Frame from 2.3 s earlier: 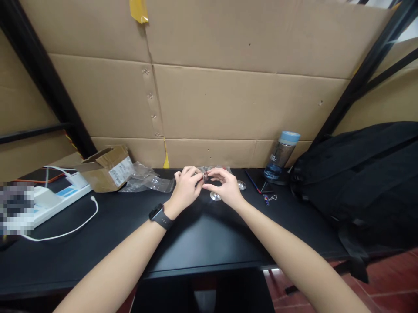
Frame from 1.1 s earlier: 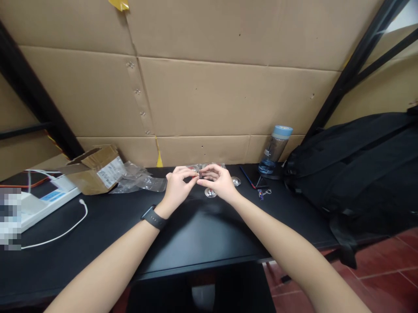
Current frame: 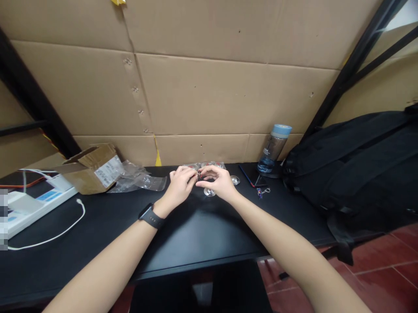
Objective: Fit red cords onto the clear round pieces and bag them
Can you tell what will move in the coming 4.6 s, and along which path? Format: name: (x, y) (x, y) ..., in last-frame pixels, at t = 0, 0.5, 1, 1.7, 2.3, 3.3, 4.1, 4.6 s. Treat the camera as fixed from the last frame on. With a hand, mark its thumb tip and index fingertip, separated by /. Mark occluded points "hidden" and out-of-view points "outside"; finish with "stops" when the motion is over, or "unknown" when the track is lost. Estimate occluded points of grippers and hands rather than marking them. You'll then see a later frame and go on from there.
shiny round piece: (199, 176) (199, 177) (200, 181) (200, 182) (201, 186) (200, 188) (193, 174) (197, 177)
shiny round piece: (210, 191) (210, 191) (210, 191) (210, 191) (210, 191) (207, 192) (210, 179) (200, 177)
short red cord: (199, 176) (200, 178) (200, 181) (203, 182) (206, 184) (197, 187) (189, 174) (193, 175)
left hand: (197, 177)/(198, 179) (197, 177)/(197, 182) (199, 180)/(198, 184) (204, 188)/(203, 179) (204, 186)/(203, 187) (198, 185)/(198, 188) (193, 175)/(192, 177) (200, 177)/(200, 179)
right hand: (198, 186)/(202, 177) (203, 179)/(198, 180) (205, 180)/(203, 182) (207, 182)/(206, 182) (207, 184)/(207, 184) (211, 192)/(208, 190) (213, 177)/(213, 178) (203, 176)/(203, 176)

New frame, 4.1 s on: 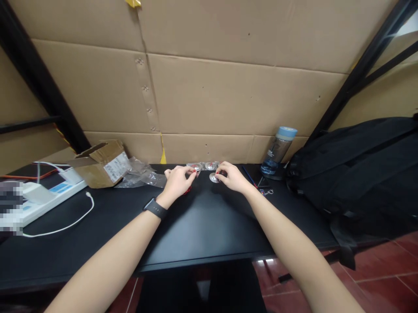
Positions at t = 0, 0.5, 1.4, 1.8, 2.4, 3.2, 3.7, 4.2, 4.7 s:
shiny round piece: (197, 172) (202, 175) (213, 176) (216, 172) (224, 169) (222, 182) (226, 186) (218, 188) (216, 186)
shiny round piece: (214, 177) (205, 175) (215, 177) (219, 174) (226, 169) (223, 183) (228, 186) (220, 188) (217, 187)
small clear plastic bag: (156, 180) (156, 180) (154, 178) (161, 172) (211, 177) (208, 181) (211, 183) (210, 183) (209, 180)
short red cord: (194, 172) (198, 173) (215, 176) (219, 174) (226, 169) (223, 181) (227, 185) (220, 185) hidden
left hand: (197, 173)/(197, 175) (205, 176)/(204, 177) (184, 178)/(181, 177) (185, 182)/(177, 181) (218, 204)/(225, 192) (218, 209)/(222, 195) (215, 206)/(222, 197) stops
right hand: (217, 176)/(217, 178) (207, 175)/(207, 174) (206, 180)/(206, 172) (210, 178)/(209, 169) (220, 173)/(219, 166) (223, 193)/(221, 185) (227, 197)/(226, 189) (223, 195)/(220, 190) (219, 191)/(218, 183)

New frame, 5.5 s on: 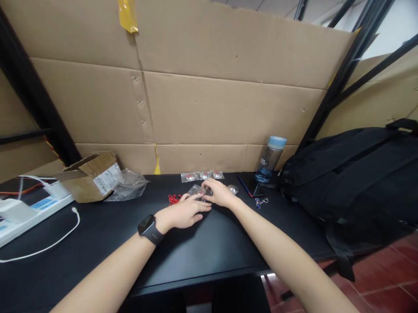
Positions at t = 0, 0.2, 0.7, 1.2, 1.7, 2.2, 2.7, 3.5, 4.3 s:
shiny round piece: (204, 191) (203, 190) (205, 192) (204, 189) (205, 195) (209, 198) (203, 186) (172, 180) (176, 177)
shiny round piece: (206, 192) (205, 191) (206, 194) (205, 190) (206, 196) (210, 198) (204, 187) (173, 181) (176, 178)
small clear plastic bag: (199, 191) (199, 191) (205, 193) (204, 188) (205, 194) (209, 198) (204, 187) (171, 180) (173, 177)
short red cord: hidden hidden hidden hidden hidden hidden (203, 185) hidden (177, 176)
left hand: (201, 216)/(214, 211) (198, 216)/(211, 216) (191, 197)/(198, 192) (194, 193)/(194, 196) (197, 192)/(195, 197) (205, 201)/(206, 198) (198, 189)/(200, 184) (172, 183)/(172, 181) (185, 195)/(184, 197)
right hand: (204, 196)/(204, 189) (203, 195)/(204, 187) (216, 186)/(210, 186) (212, 191)/(213, 192) (213, 195)/(211, 190) (216, 203)/(209, 197) (209, 187)/(205, 187) (219, 185)/(218, 185) (228, 197)/(221, 189)

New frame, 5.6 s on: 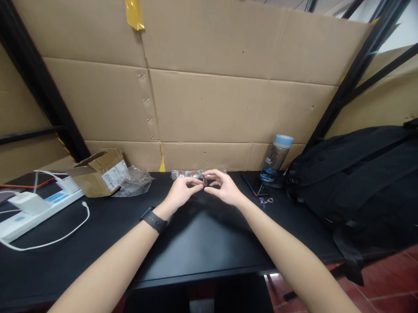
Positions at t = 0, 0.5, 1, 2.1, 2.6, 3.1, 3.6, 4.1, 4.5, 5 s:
shiny round piece: (204, 181) (202, 182) (204, 182) (202, 180) (210, 198) stops
shiny round piece: hidden hidden hidden hidden hidden (230, 190) (231, 189) (216, 179) (203, 179) (202, 181)
short red cord: (202, 183) (200, 181) (202, 181) (204, 184) (212, 196) (212, 199) stops
short red cord: hidden hidden hidden hidden hidden (186, 187) (197, 185) (201, 182) stops
left hand: (203, 186)/(203, 184) (203, 182)/(203, 185) (203, 182)/(203, 182) (198, 177)/(199, 176) (181, 191)/(178, 193) (189, 183)/(188, 186) (199, 187)/(199, 185) (202, 182)/(202, 182) stops
right hand: (205, 189)/(204, 176) (203, 190)/(202, 177) (203, 191)/(203, 176) (206, 185)/(207, 188) (214, 193)/(217, 196) (232, 197)/(227, 188) (237, 196)/(229, 188) (217, 189)/(213, 176) (202, 191)/(204, 176) (201, 189)/(206, 181)

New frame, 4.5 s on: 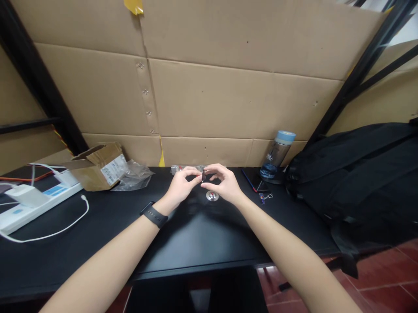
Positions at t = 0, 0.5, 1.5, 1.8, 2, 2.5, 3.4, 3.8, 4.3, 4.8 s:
shiny round piece: (212, 196) (212, 196) (212, 196) (212, 196) (212, 196) (211, 196) (210, 177) (204, 176) (204, 181) (207, 179)
shiny round piece: (203, 175) (202, 177) (204, 180) (208, 186) (205, 189) (199, 190) (198, 175) (201, 176) (202, 181) (205, 178)
short red cord: (213, 195) (213, 195) (213, 195) (213, 195) (213, 194) (213, 193) (215, 175) (209, 174) (207, 180) (210, 180)
short red cord: (201, 177) (200, 177) (202, 181) (209, 187) (207, 187) (199, 187) (194, 174) (199, 174) (200, 179) (201, 178)
left hand: (203, 178)/(202, 177) (201, 178)/(202, 177) (201, 182)/(203, 182) (202, 180)/(204, 177) (207, 189)/(208, 185) (202, 188)/(202, 190) (197, 173)/(197, 174) (201, 175)/(200, 176) (201, 177)/(200, 178) (201, 179)/(201, 179)
right hand: (202, 187)/(204, 172) (201, 185)/(206, 177) (205, 182)/(205, 186) (210, 187)/(211, 189) (209, 189)/(210, 190) (214, 199)/(211, 196) (213, 176)/(213, 177) (204, 178)/(206, 177) (205, 180)/(201, 172) (204, 186)/(201, 173)

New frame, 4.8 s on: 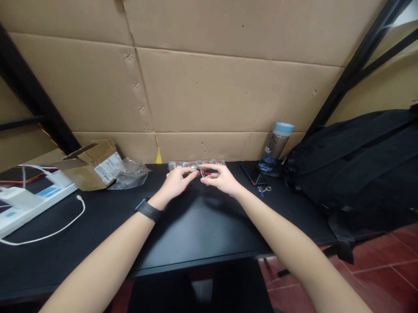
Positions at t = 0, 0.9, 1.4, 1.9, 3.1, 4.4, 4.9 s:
shiny round piece: (204, 174) (214, 182) (215, 180) (222, 172) (214, 190) (208, 183) (207, 186)
shiny round piece: (202, 173) (212, 181) (213, 179) (220, 171) (212, 191) (207, 183) (206, 185)
small clear plastic bag: hidden (139, 170) (141, 160) (206, 183) (205, 187) (203, 190) (207, 186)
short red cord: (208, 175) (216, 181) (217, 179) (224, 171) (215, 188) (209, 182) (208, 188)
left hand: (198, 175)/(199, 175) (141, 170)/(139, 165) (142, 162)/(142, 155) (211, 199)/(216, 188) (206, 208)/(216, 204) (197, 197)/(207, 204) (200, 187)/(199, 189)
right hand: (202, 181)/(198, 168) (215, 188)/(206, 180) (216, 185)/(207, 176) (223, 179)/(216, 168) (217, 201)/(217, 193) (208, 191)/(208, 184) (214, 188)/(215, 188)

